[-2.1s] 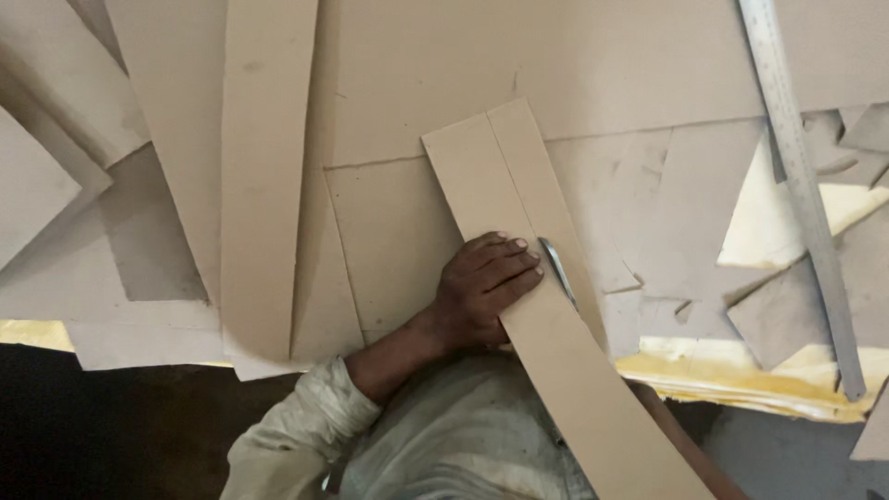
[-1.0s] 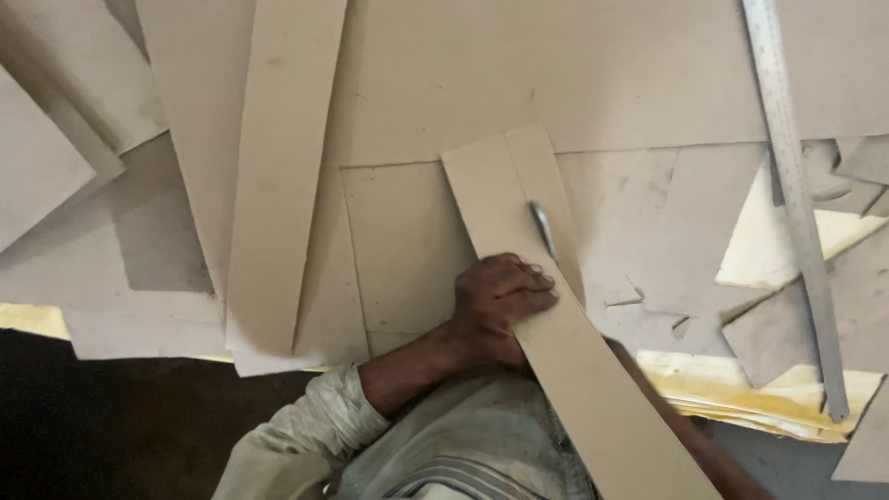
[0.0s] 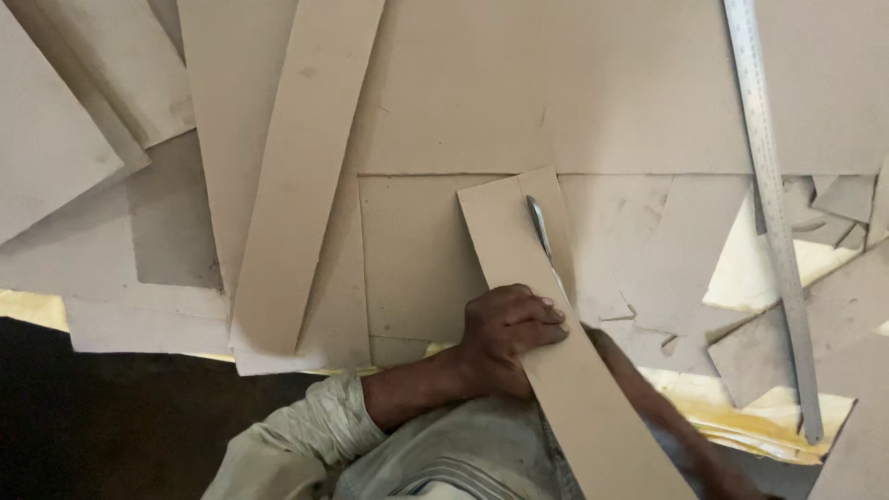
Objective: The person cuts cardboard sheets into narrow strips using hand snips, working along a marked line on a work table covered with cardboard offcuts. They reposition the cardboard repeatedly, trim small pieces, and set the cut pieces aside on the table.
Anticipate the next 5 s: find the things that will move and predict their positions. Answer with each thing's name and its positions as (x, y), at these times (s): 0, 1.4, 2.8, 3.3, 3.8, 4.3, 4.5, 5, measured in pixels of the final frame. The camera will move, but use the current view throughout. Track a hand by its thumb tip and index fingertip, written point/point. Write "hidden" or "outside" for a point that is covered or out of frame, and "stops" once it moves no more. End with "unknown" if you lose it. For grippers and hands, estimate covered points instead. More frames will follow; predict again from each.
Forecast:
teal-handled hand snips: (549, 250) (569, 243) (669, 321) (596, 334) (534, 335) (528, 337) stops
long wide cardboard strip: (581, 389) (293, 162) (323, 187) stops
narrow cardboard strip: hidden (566, 327) (423, 284) (422, 287) (417, 296) (419, 298) (422, 304) (424, 305)
left hand: (563, 358)/(563, 329) (325, 234)/(236, 173) (418, 307)/(417, 268) (530, 279)/(535, 246) (516, 276)/(503, 243) (513, 281)/(497, 249) (515, 289)/(501, 257) (514, 292)/(499, 260)
right hand: (567, 358)/(560, 339) (543, 322)/(538, 316) (602, 369)/(603, 354) (566, 419)/(561, 390) (545, 424)/(537, 403) (553, 432)/(534, 388) (552, 431)/(532, 385) (543, 408)/(541, 404)

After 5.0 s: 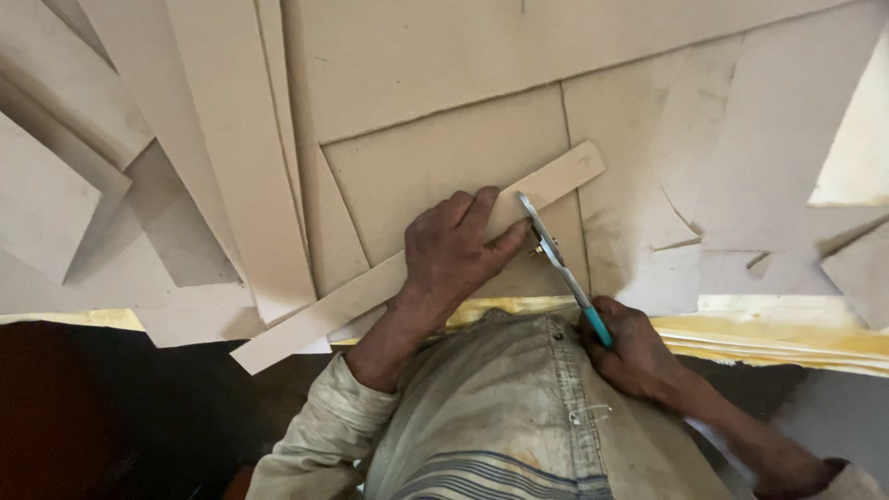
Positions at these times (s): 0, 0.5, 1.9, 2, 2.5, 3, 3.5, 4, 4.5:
teal-handled hand snips: (560, 264) (551, 253) (617, 257) (602, 252) (574, 234) (571, 230) (576, 276) (569, 256) (567, 250)
narrow cardboard strip: (418, 258) (380, 288) (434, 233) (433, 233) (442, 226) (447, 228) (445, 228) (444, 233) (443, 236)
left hand: (521, 225)/(494, 192) (522, 233)/(493, 194) (503, 211)/(476, 171) (503, 211)/(476, 171) (506, 212)/(479, 172) (514, 199)/(481, 172) (517, 195)/(483, 176) (518, 204)/(487, 178) (520, 207)/(490, 184)
right hand: (591, 341)/(588, 337) (587, 336)/(585, 331) (601, 339)/(599, 334) (595, 336)/(593, 331) (575, 324)/(575, 317) (572, 313)/(582, 314) (626, 367)/(600, 338) (615, 353)/(593, 337) (606, 328)/(601, 326)

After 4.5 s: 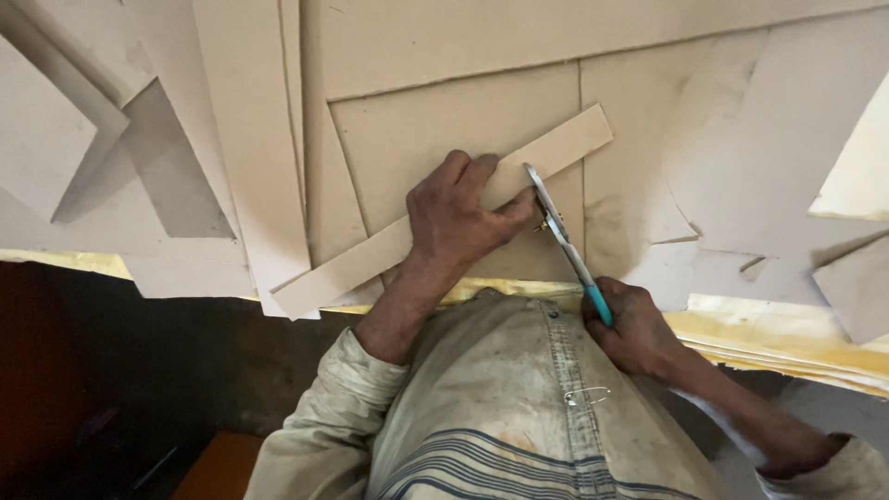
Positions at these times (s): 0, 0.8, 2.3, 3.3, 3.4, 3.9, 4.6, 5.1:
teal-handled hand snips: (564, 240) (576, 166) (589, 186) (601, 246) (600, 241) (604, 238) (586, 224) (680, 247)
narrow cardboard strip: (443, 211) (437, 303) (482, 204) (483, 201) (482, 203) (481, 210) (425, 251) (237, 112)
left hand: (524, 189)/(496, 162) (549, 284)/(540, 232) (529, 198)/(491, 158) (535, 182)/(492, 162) (534, 185)/(494, 161) (540, 194)/(505, 164) (528, 205)/(485, 169) (519, 137)/(468, 64)
right hand: (595, 321)/(590, 318) (559, 268)/(572, 262) (604, 269)/(624, 278) (661, 339)/(626, 299) (656, 335)/(621, 298) (650, 319)/(633, 298) (632, 302)/(628, 294) (607, 305)/(611, 285)

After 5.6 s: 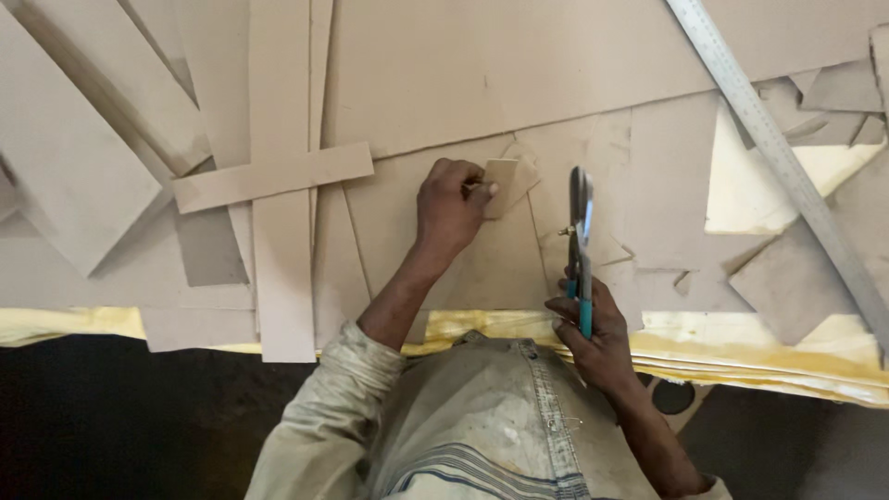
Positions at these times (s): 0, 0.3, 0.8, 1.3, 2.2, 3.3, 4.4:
teal-handled hand snips: (579, 250) (552, 237) (547, 241) (552, 240) (536, 239) (609, 255) (533, 242)
small cardboard piece: (524, 169) (524, 169) hidden hidden hidden (509, 179) (496, 236)
small cardboard piece: (499, 187) (472, 159) (517, 149) (534, 158) (519, 185) (422, 107) (422, 107)
left hand: (493, 187)/(479, 176) (463, 154)/(452, 160) (510, 151)/(500, 150) (527, 164)/(521, 150) (526, 177)/(525, 180) (529, 191)/(524, 139) (505, 208)/(513, 203)
right hand: (561, 326)/(552, 307) (545, 322)/(531, 306) (538, 330)/(521, 317) (534, 301)/(527, 295) (524, 299)/(519, 295) (566, 334)/(562, 329) (553, 345)/(536, 345)

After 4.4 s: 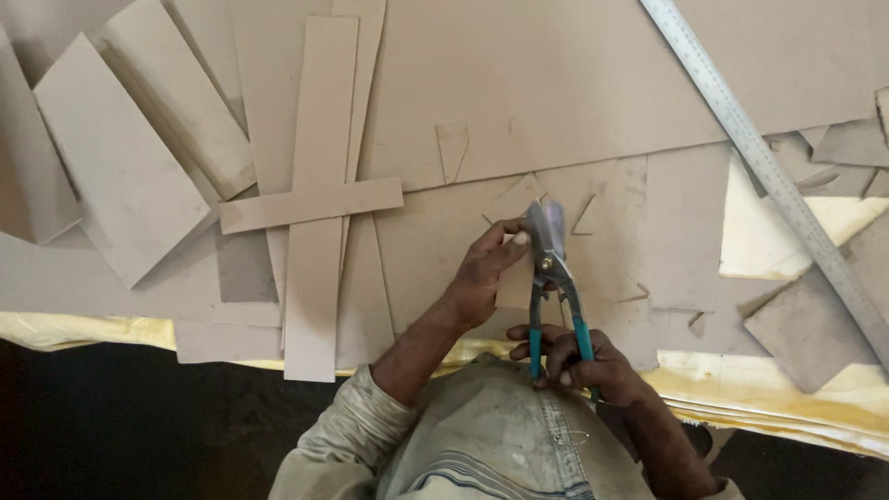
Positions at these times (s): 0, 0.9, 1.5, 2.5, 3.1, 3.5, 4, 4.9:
teal-handled hand snips: (551, 278) (538, 282) (578, 280) (550, 286) (549, 286) (546, 287) (537, 289) (576, 289)
small cardboard piece: (517, 271) (513, 278) (496, 227) (519, 213) (523, 219) (520, 231) (516, 233) (459, 152)
left hand: (526, 245)/(534, 240) (535, 248)/(537, 249) (475, 207)/(494, 192) (517, 194)/(523, 193) (524, 208)/(527, 209) (525, 222)/(525, 219) (519, 224)/(521, 227) (472, 156)/(450, 140)
right hand: (570, 381)/(553, 379) (561, 281)/(580, 272) (571, 361)/(548, 331) (551, 372)/(523, 346) (534, 340)/(532, 337) (539, 352)/(522, 310) (530, 337)/(525, 332) (539, 356)/(531, 351)

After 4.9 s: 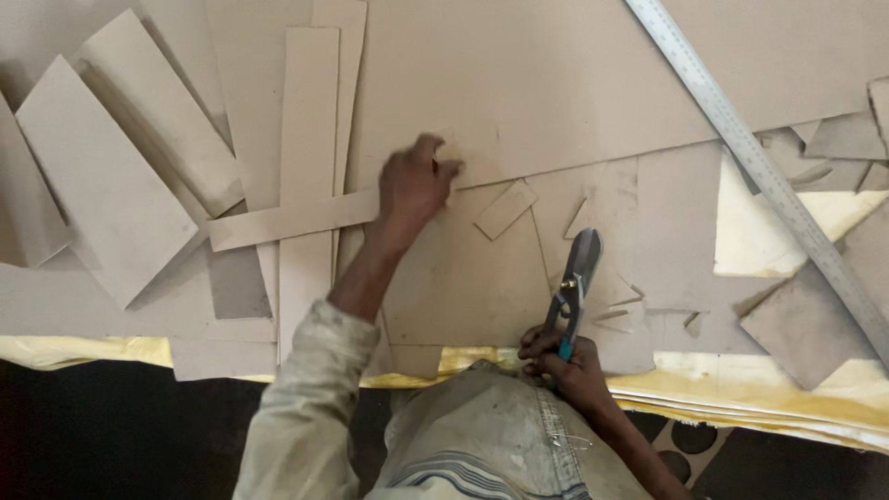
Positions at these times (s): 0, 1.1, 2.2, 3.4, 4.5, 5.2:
teal-handled hand snips: (571, 292) (543, 281) (543, 280) (571, 259) (566, 247) (352, 152)
long wide cardboard strip: (308, 201) (308, 201) (308, 201) (308, 201) (308, 201) (323, 191)
long cardboard strip: (342, 164) (342, 164) (342, 164) (342, 164) (342, 164) (353, 143)
narrow cardboard strip: (303, 219) (303, 219) (303, 219) (303, 219) (303, 219) (269, 213)
small cardboard piece: (506, 210) (500, 199) (513, 210) (463, 179) hidden hidden
left hand: (461, 163)/(439, 146) (503, 189)/(508, 194) (520, 210)/(524, 218) (472, 196)/(450, 193) (414, 149)/(417, 106) (350, 271)/(286, 224)
right hand: (536, 360)/(528, 355) (547, 363)/(527, 331) (530, 339)/(526, 334) (540, 329)/(531, 322) (562, 305)/(549, 302) (360, 207)/(374, 172)

